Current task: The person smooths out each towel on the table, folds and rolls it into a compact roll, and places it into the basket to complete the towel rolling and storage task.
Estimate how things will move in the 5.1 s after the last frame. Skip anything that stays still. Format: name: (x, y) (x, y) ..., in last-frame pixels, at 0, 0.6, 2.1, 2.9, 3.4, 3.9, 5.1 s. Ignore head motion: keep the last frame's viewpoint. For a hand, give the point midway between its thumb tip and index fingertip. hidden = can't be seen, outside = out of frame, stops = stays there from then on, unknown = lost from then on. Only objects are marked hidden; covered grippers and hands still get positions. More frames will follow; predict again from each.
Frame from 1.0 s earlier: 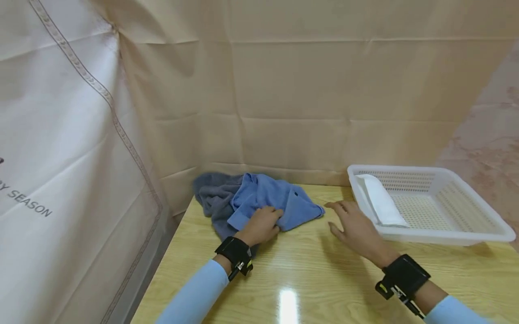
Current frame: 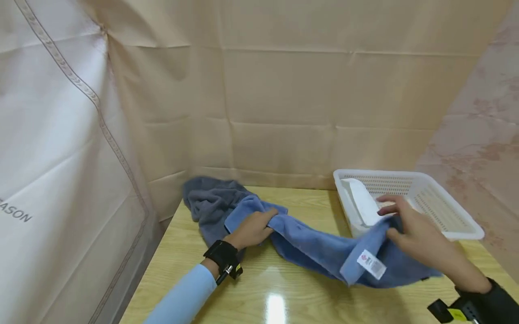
blue towel: (328, 251) (319, 255) (293, 280) (301, 292) (300, 294) (301, 293) (334, 283)
left hand: (278, 221) (268, 227) (201, 220) (172, 283) (185, 267) (196, 247) (257, 270)

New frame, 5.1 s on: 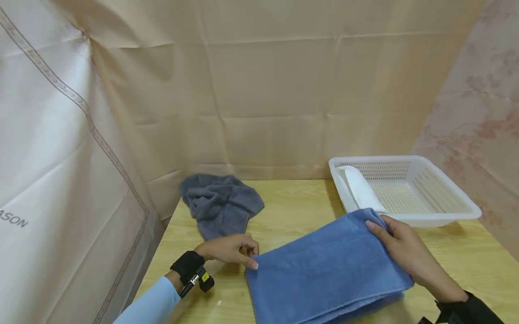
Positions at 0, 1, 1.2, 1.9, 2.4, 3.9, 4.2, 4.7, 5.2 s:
blue towel: (328, 272) (297, 263) (302, 255) (302, 248) (302, 241) (301, 235) (302, 234) (299, 236) (298, 236)
left hand: (255, 263) (265, 291) (280, 290) (284, 302) (283, 276) (285, 260) (286, 265) (285, 254) (286, 262)
right hand: (363, 226) (311, 234) (303, 220) (320, 305) (325, 280) (324, 266) (324, 270) (323, 259) (321, 263)

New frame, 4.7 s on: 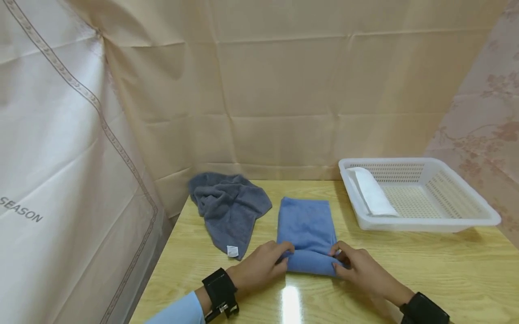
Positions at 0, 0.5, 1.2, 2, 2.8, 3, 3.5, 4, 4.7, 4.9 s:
blue towel: (307, 238) (306, 238) (305, 240) (303, 239) (303, 243) (303, 243) (304, 243) (302, 244) (301, 248) (303, 251)
left hand: (293, 256) (294, 264) (290, 251) (288, 252) (287, 249) (287, 255) (285, 245) (286, 239) stops
right hand: (332, 262) (330, 266) (329, 254) (328, 255) (325, 250) (322, 257) (326, 248) (325, 242) (325, 252) (328, 250)

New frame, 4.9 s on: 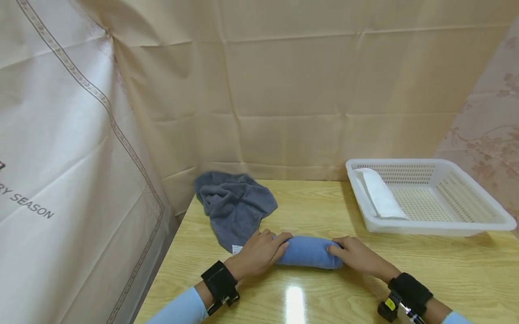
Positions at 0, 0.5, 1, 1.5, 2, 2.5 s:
blue towel: (308, 252) (300, 249) (300, 247) (298, 244) (298, 242) (315, 203)
left hand: (292, 241) (292, 254) (294, 247) (293, 245) (292, 242) (298, 228)
right hand: (333, 251) (315, 243) (302, 249) (303, 244) (306, 242) (330, 207)

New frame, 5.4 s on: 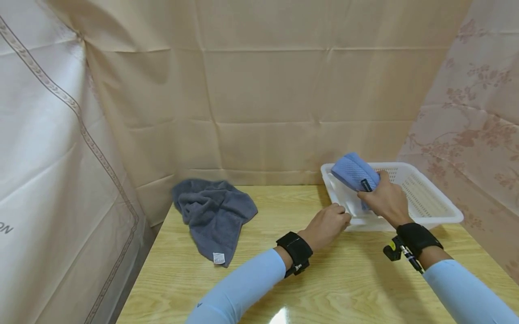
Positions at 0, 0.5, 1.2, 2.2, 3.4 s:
blue towel: (356, 175) (361, 176) (370, 176) (378, 180) (376, 186)
right hand: (369, 183) (374, 185) (384, 188) (391, 193) (390, 199)

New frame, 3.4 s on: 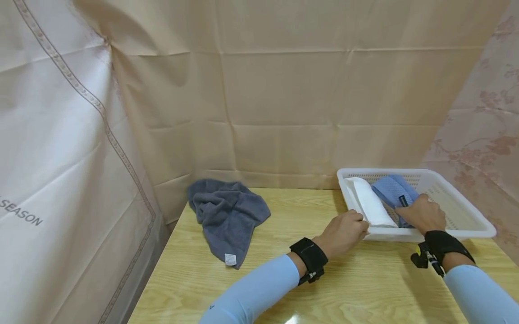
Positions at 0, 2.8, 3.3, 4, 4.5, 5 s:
blue towel: (396, 193) (380, 197) (386, 204) stops
dark gray towel: (228, 217) hidden (245, 228) (264, 239) (304, 249) (306, 267)
right hand: (412, 208) (384, 185) (281, 224) (320, 213) (386, 207) (426, 215)

